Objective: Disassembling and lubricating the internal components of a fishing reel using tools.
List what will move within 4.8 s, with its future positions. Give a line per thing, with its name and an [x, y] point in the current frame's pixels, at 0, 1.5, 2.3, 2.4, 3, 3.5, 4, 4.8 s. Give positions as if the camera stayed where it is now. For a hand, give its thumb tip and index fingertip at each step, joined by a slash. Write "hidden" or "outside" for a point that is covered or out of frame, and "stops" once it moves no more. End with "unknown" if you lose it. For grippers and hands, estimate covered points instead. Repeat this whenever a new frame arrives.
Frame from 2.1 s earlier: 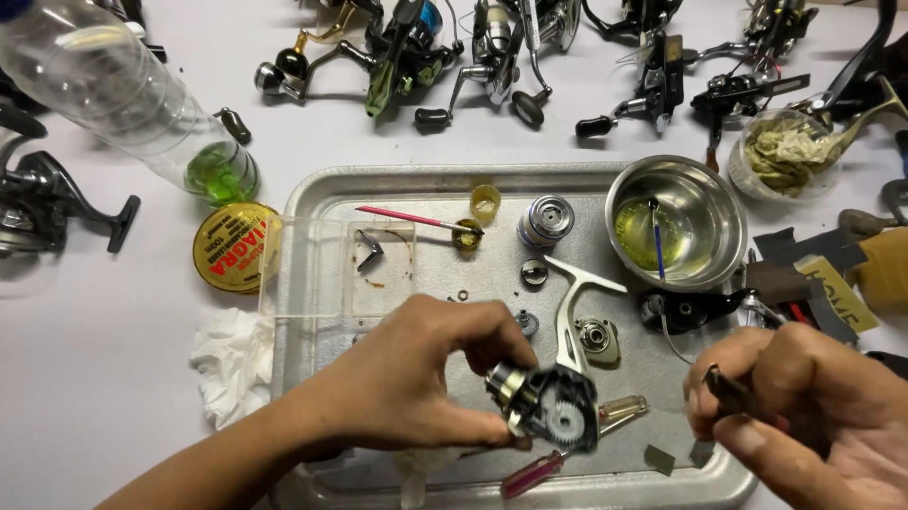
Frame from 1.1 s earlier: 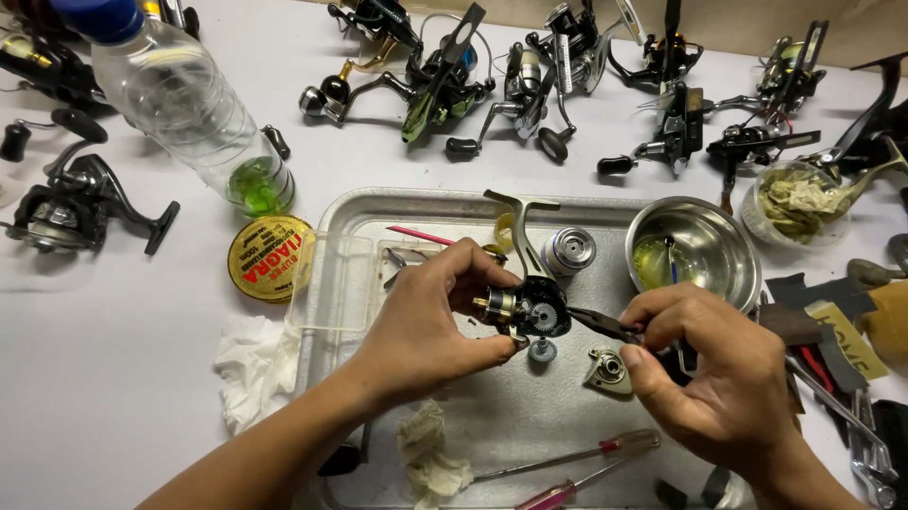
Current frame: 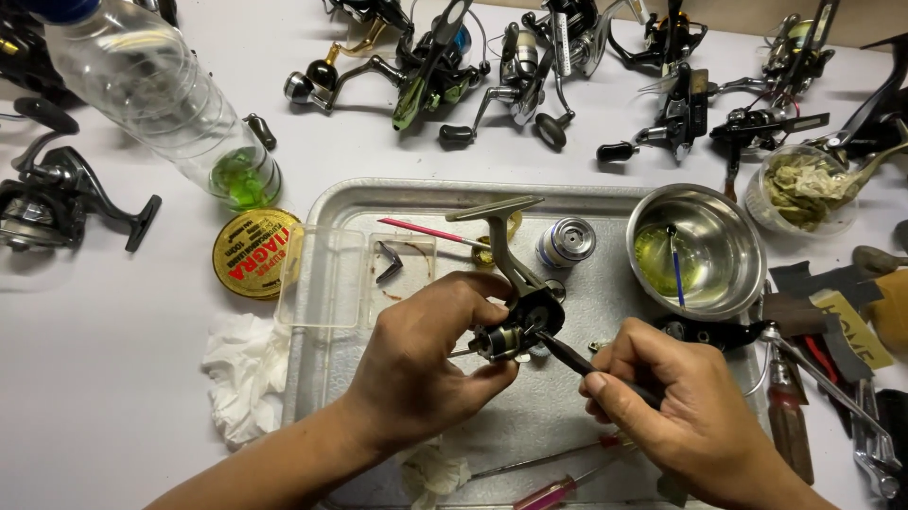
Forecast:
fishing reel body with silver foot: [531, 315] [541, 341] [545, 357] [545, 358] stops
needle-nose pliers: [590, 371] [611, 390] [603, 388] [603, 389] [600, 390] [594, 392] stops
left hand: [507, 353]/[497, 321] [519, 381]/[509, 330] [525, 400]/[525, 346] [526, 402]/[526, 347] [529, 405]/[522, 353] [531, 408]/[521, 353] [528, 413]/[522, 357] [539, 414]/[520, 357]
right hand: [589, 381]/[623, 397] [604, 401]/[649, 404] [602, 402]/[645, 401] [603, 401]/[644, 400] [594, 402]/[639, 405] [590, 404]/[630, 409] stops

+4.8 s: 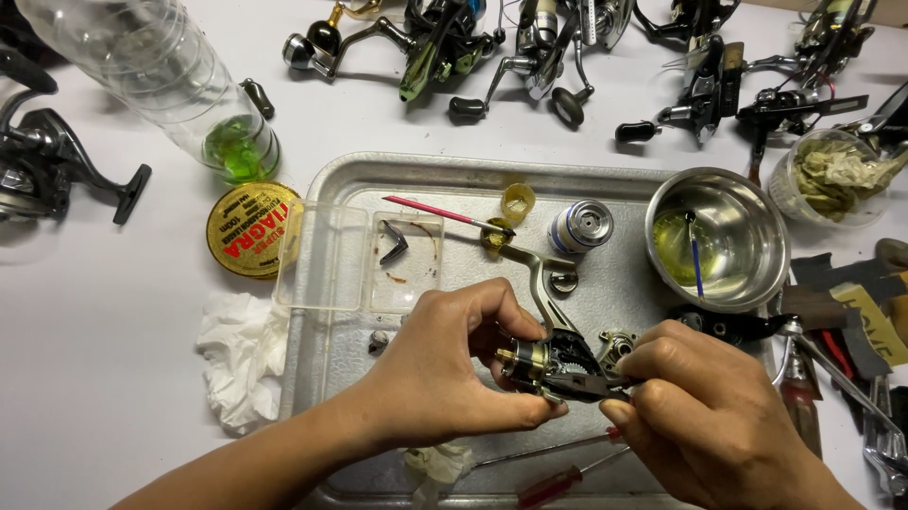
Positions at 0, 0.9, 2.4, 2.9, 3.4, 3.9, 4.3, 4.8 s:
left hand: [554, 409]/[534, 349] [555, 405]/[531, 338] [529, 373]/[518, 341] [533, 376]/[522, 341] [533, 375]/[522, 342] [535, 369]/[520, 345] [535, 372]/[523, 345] [533, 378]/[521, 343]

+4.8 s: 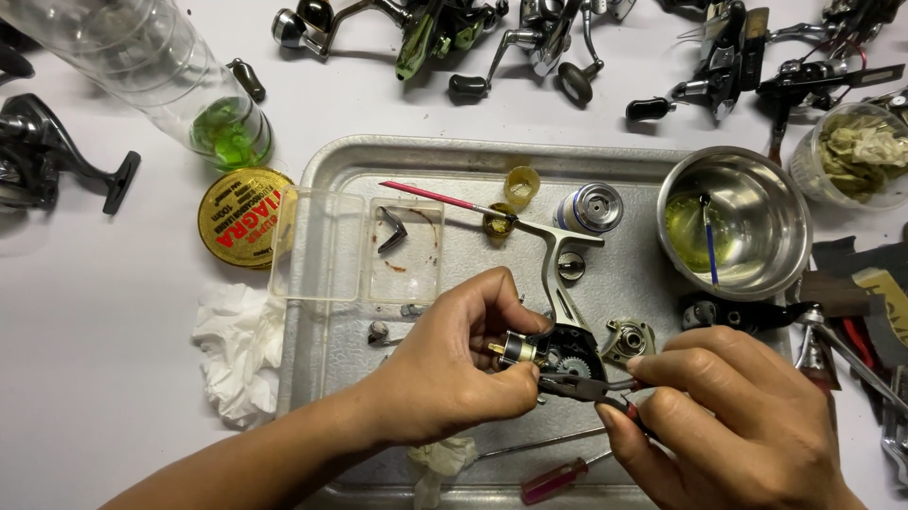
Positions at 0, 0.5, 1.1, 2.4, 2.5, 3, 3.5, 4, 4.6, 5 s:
fishing reel body with silver foot: [566, 353] [568, 353] [558, 346] [563, 339] [567, 337] [574, 341] [571, 344] [572, 339] [555, 324] [551, 300]
needle-nose pliers: [606, 391] [611, 392] [654, 378] [712, 351] [682, 374] [594, 409] [584, 413] [656, 415] outside outside
left hand: [539, 374]/[526, 337] [537, 378]/[527, 339] [525, 372]/[522, 327] [522, 333]/[524, 321] [532, 333]/[528, 321] [553, 357]/[537, 337] [558, 361]/[539, 338] [542, 345]/[534, 323] [519, 318]/[522, 298] [515, 311]/[514, 272]
right hand: [599, 404]/[657, 420] [605, 408]/[660, 423] [641, 390]/[693, 408] [697, 372]/[733, 316] [632, 386]/[642, 333] [585, 383]/[568, 362] [582, 384]/[562, 367] [600, 393]/[635, 354] outside/[901, 359] outside

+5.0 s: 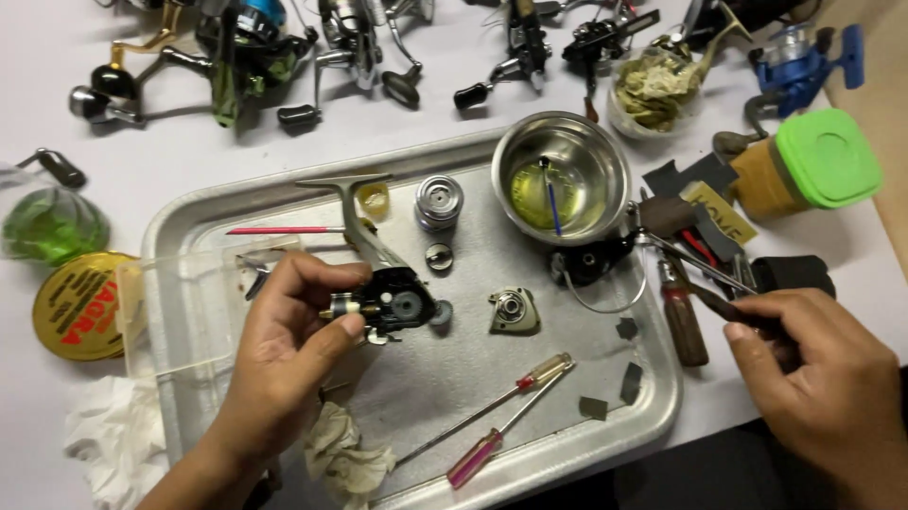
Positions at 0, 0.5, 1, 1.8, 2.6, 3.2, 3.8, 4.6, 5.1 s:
fishing reel body with silver foot: [392, 299] [392, 298] [396, 304] [395, 302] [405, 304] [408, 314] [398, 322] [393, 318] [396, 311]
needle-nose pliers: [738, 313] [709, 310] [697, 281] [674, 284] stops
silver reel side cover: [512, 312] [512, 312] [512, 312] [512, 312] [503, 317] [444, 326] [429, 323] [420, 317] [427, 309]
left hand: [356, 320]/[352, 284] [356, 324]/[355, 259] [361, 323]/[363, 262] [363, 322]/[362, 259] [372, 327]/[374, 263] [381, 338]/[387, 270] [385, 342]/[393, 272] [390, 339]/[387, 275] [381, 341]/[372, 279]
right hand: [738, 325]/[733, 305] [712, 323]/[719, 301] [701, 307]/[719, 279] [678, 313]/[690, 289] [512, 328]/[495, 296] [429, 333]/[413, 300] [414, 327]/[394, 303] [401, 338]/[375, 301] [437, 318]/[422, 267]

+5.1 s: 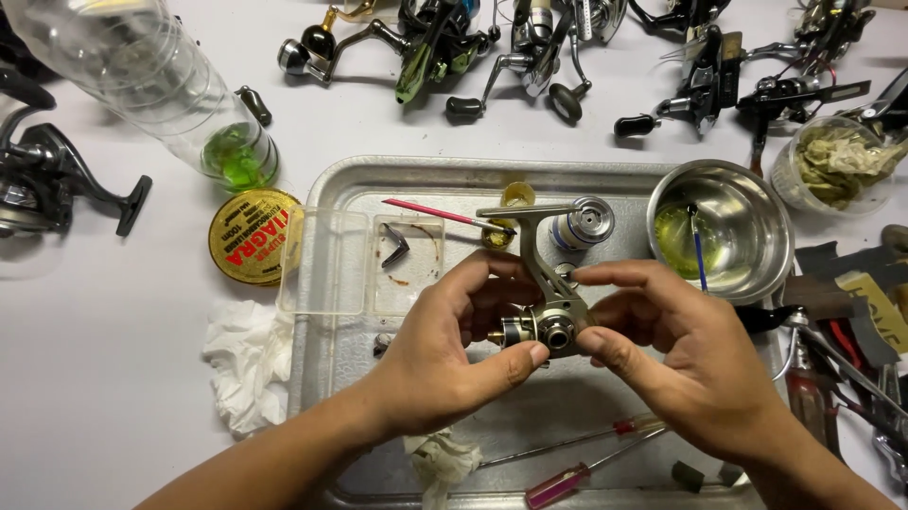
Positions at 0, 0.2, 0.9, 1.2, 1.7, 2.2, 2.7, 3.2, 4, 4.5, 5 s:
fishing reel body with silver foot: [553, 323] [556, 324] [552, 333] [551, 337] [549, 331] [549, 333] [550, 334] [552, 333] [554, 336] [551, 339] [554, 346]
silver reel side cover: [562, 327] [564, 329] [560, 340] [559, 344] [555, 336] [554, 338] [554, 339] [557, 338] [559, 341] [562, 346] [567, 353]
left hand: [549, 351]/[544, 286] [552, 353]/[546, 291] [553, 350]/[553, 318] [552, 350]/[555, 313] [549, 347]/[548, 324] [548, 345]/[544, 315] [551, 349]/[549, 317] [545, 347]/[544, 316] [552, 354]/[552, 324] [549, 348]/[554, 306] [554, 384]/[580, 312]
right hand: [586, 341]/[578, 286] [585, 337]/[573, 306] [545, 388]/[543, 298] [545, 395]/[546, 299] [557, 363]/[550, 299] [542, 394]/[542, 297] [568, 381]/[553, 289] [537, 375]/[537, 297] [564, 377]/[556, 298] [568, 373]/[559, 300] [563, 365]/[558, 335]

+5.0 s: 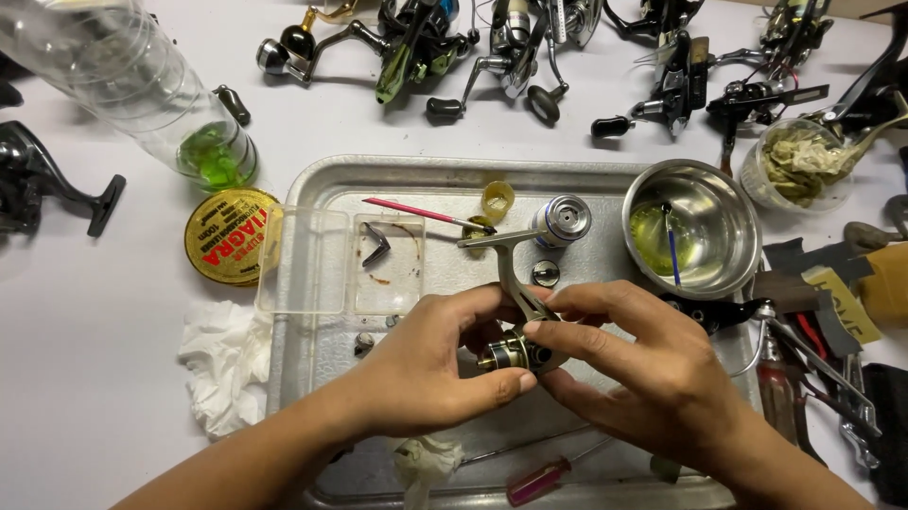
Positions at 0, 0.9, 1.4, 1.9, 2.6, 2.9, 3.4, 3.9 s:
left hand: [531, 377]/[556, 306] [526, 384]/[563, 305] [528, 378]/[558, 295] [525, 361]/[540, 292] [522, 361]/[529, 287] [530, 369]/[533, 292] [532, 368]/[536, 284] [521, 351]/[536, 274]

